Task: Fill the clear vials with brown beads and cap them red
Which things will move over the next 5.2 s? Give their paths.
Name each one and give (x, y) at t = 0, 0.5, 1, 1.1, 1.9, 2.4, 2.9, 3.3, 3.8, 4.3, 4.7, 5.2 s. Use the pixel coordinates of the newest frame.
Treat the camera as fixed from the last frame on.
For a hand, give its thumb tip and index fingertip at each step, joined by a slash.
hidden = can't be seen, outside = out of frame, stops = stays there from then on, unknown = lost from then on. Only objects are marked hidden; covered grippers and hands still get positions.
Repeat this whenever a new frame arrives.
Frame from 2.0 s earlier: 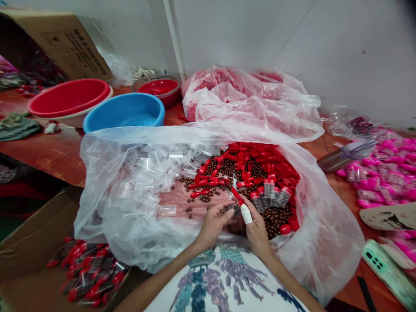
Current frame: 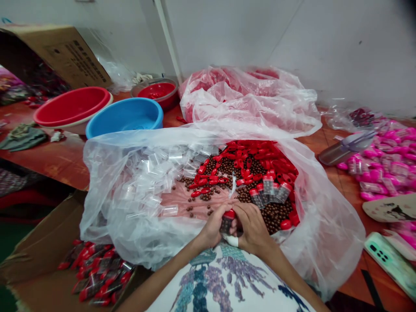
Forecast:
clear vial with brown beads: (226, 224) (231, 214) (256, 189) (257, 190) hidden hidden hidden hidden hidden hidden hidden hidden
red flip cap: (229, 214) (236, 204) (253, 184) (255, 185) hidden hidden hidden hidden hidden hidden hidden hidden
bunch of red-capped filled vials: (270, 192) (270, 192) (269, 185) (268, 187) (249, 197) (229, 205) (120, 281) (49, 298) hidden hidden hidden hidden
clear vial with brown beads: hidden hidden hidden hidden hidden hidden hidden hidden hidden hidden (182, 183) (238, 199)
left hand: (232, 206)/(240, 214) (238, 196)/(242, 198) (264, 197)/(257, 176) (266, 199)/(261, 176) (261, 193)/(259, 184) (237, 204)/(235, 181) (122, 276)/(132, 244) (35, 299)/(54, 281) (32, 214)/(26, 213) (188, 180)/(193, 173) (188, 184)/(189, 180) (239, 200)/(240, 196)
right hand: (233, 231)/(231, 208) (257, 214)/(262, 193) (271, 191)/(280, 175) (272, 194)/(275, 177) (259, 206)/(260, 182) (238, 213)/(237, 188) (162, 270)/(126, 261) (122, 291)/(65, 301) (204, 232)/(184, 230) (215, 213)/(205, 212) (233, 203)/(223, 199) (275, 201)/(264, 189)

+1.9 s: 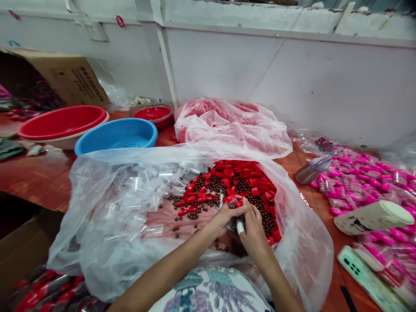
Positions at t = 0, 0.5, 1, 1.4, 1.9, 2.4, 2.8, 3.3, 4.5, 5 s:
bunch of red-capped filled vials: (235, 213) (216, 221) (103, 306) outside hidden hidden hidden hidden hidden hidden
clear vial with brown beads: hidden hidden hidden hidden hidden hidden (171, 201) (225, 217) (243, 208) (237, 208)
left hand: (245, 209)/(244, 201) (223, 220)/(222, 198) (93, 310)/(109, 270) outside outside (177, 198)/(183, 191) (176, 201)/(178, 197) (226, 218)/(227, 214) (242, 210)/(244, 203) (237, 214)/(237, 203)
right hand: (244, 223)/(244, 199) (224, 230)/(224, 204) (142, 298)/(103, 286) outside (190, 252)/(170, 250) (202, 232)/(192, 230) (220, 221)/(210, 217) (259, 218)/(249, 206) (262, 210)/(255, 200) (252, 214)/(242, 201)

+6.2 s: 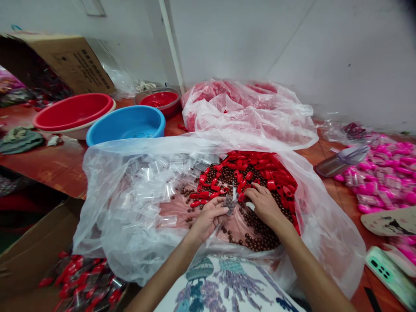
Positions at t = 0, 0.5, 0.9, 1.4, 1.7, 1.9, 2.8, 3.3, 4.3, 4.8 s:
clear vial with brown beads: (228, 205) (229, 205) (237, 211) (239, 215) (239, 218) (236, 222) (225, 221) (230, 220) stops
red flip cap: (242, 197) (247, 196) (248, 202) (243, 207) (243, 207) (239, 211) (231, 209) (236, 208) stops
left hand: (229, 210)/(228, 200) (228, 209)/(228, 197) (235, 213)/(235, 203) (239, 217)/(238, 207) (236, 208)/(242, 207) (232, 203)/(244, 210) (225, 203)/(236, 203) (229, 201)/(242, 204) (232, 203)/(241, 205) (232, 203)/(242, 205)
right hand: (253, 201)/(243, 196) (253, 201)/(247, 195) (252, 209)/(247, 197) (248, 224)/(243, 204) (238, 226)/(242, 205) (243, 227)/(238, 209) (263, 219)/(250, 210) (259, 218)/(247, 212) (251, 214)/(246, 211) (243, 221)/(245, 202)

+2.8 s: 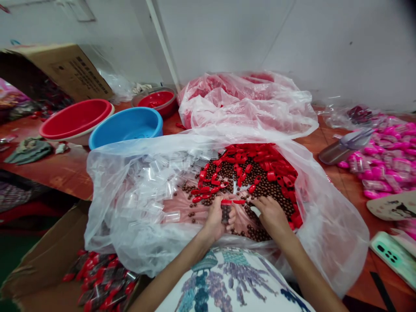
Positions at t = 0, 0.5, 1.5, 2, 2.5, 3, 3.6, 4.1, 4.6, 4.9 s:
clear vial with brown beads: (226, 214) (231, 213) (231, 212) (232, 215) (233, 217) (234, 227) (231, 235) (282, 215) (280, 222) (280, 221)
red flip cap: (231, 202) (235, 201) (239, 201) (237, 202) (235, 205) (237, 217) (235, 221) (286, 205) (281, 210) hidden
clear vial with brown beads: (172, 217) (172, 217) (172, 217) (172, 217) (172, 217) (172, 217) (172, 217) (171, 216) (177, 210) (192, 201)
left hand: (224, 197)/(236, 196) (228, 194)/(241, 197) (231, 196)/(241, 197) (231, 196)/(241, 198) (232, 196)/(243, 209) (235, 206)/(240, 225) (234, 210)/(244, 207) (168, 219)/(177, 213) (180, 214)/(182, 213) (199, 198)/(199, 198)
right hand: (264, 210)/(250, 202) (259, 209)/(248, 204) (251, 206)/(246, 203) (242, 212)/(244, 195) (241, 221)/(235, 199) (238, 233)/(235, 210) (236, 237)/(234, 216) (282, 220)/(288, 202) (287, 219)/(276, 201) (267, 191)/(250, 181)

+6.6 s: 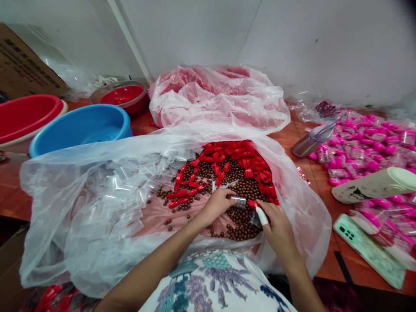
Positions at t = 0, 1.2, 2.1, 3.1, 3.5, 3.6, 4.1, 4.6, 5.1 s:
clear vial with brown beads: (239, 203) (239, 204) (221, 220) (209, 218) (206, 218) (205, 218) (210, 222) (211, 219) (217, 224)
red flip cap: (254, 205) (254, 194) (225, 207) (220, 203) (218, 203) (217, 203) (221, 209) stops
left hand: (236, 200)/(239, 197) (237, 212)/(239, 199) (215, 198)/(231, 210) (208, 197)/(220, 193) (203, 195)/(222, 202) (203, 195)/(222, 203) (210, 197)/(224, 218) (209, 197)/(226, 206) (212, 203)/(229, 206)
right hand: (264, 215)/(256, 201) (255, 203)/(255, 187) (221, 224)/(223, 202) (239, 212)/(230, 211) (239, 210)/(230, 210) (239, 211)/(226, 209) (236, 202)/(231, 196) (233, 212)/(231, 204) (219, 231)/(224, 199)

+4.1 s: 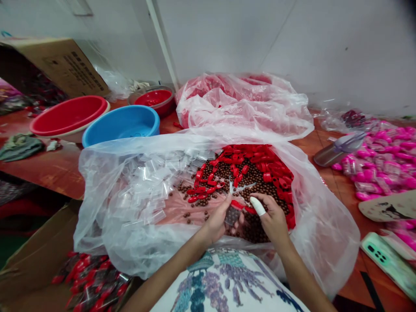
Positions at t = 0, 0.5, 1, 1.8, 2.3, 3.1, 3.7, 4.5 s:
clear vial with brown beads: (232, 217) (232, 214) (238, 219) (235, 225) (230, 232) (256, 223) (253, 232) (253, 229)
red flip cap: (242, 206) (242, 204) (243, 206) (238, 212) (232, 219) (256, 211) (254, 219) (255, 218)
clear plastic vial: (157, 216) (157, 216) (157, 216) (157, 216) (157, 216) (164, 215) (238, 199) (252, 196)
left hand: (231, 194)/(243, 215) (231, 194)/(245, 204) (234, 200)/(248, 205) (230, 201)/(244, 210) (229, 208)/(240, 208) (184, 210)/(183, 201) (240, 205)/(242, 201) (252, 202)/(256, 190)
right hand: (256, 202)/(251, 195) (253, 211)/(251, 204) (238, 228)/(245, 197) (234, 231)/(236, 205) (232, 236)/(230, 214) (269, 221)/(257, 203) (271, 227)/(251, 213) (279, 219)/(266, 203)

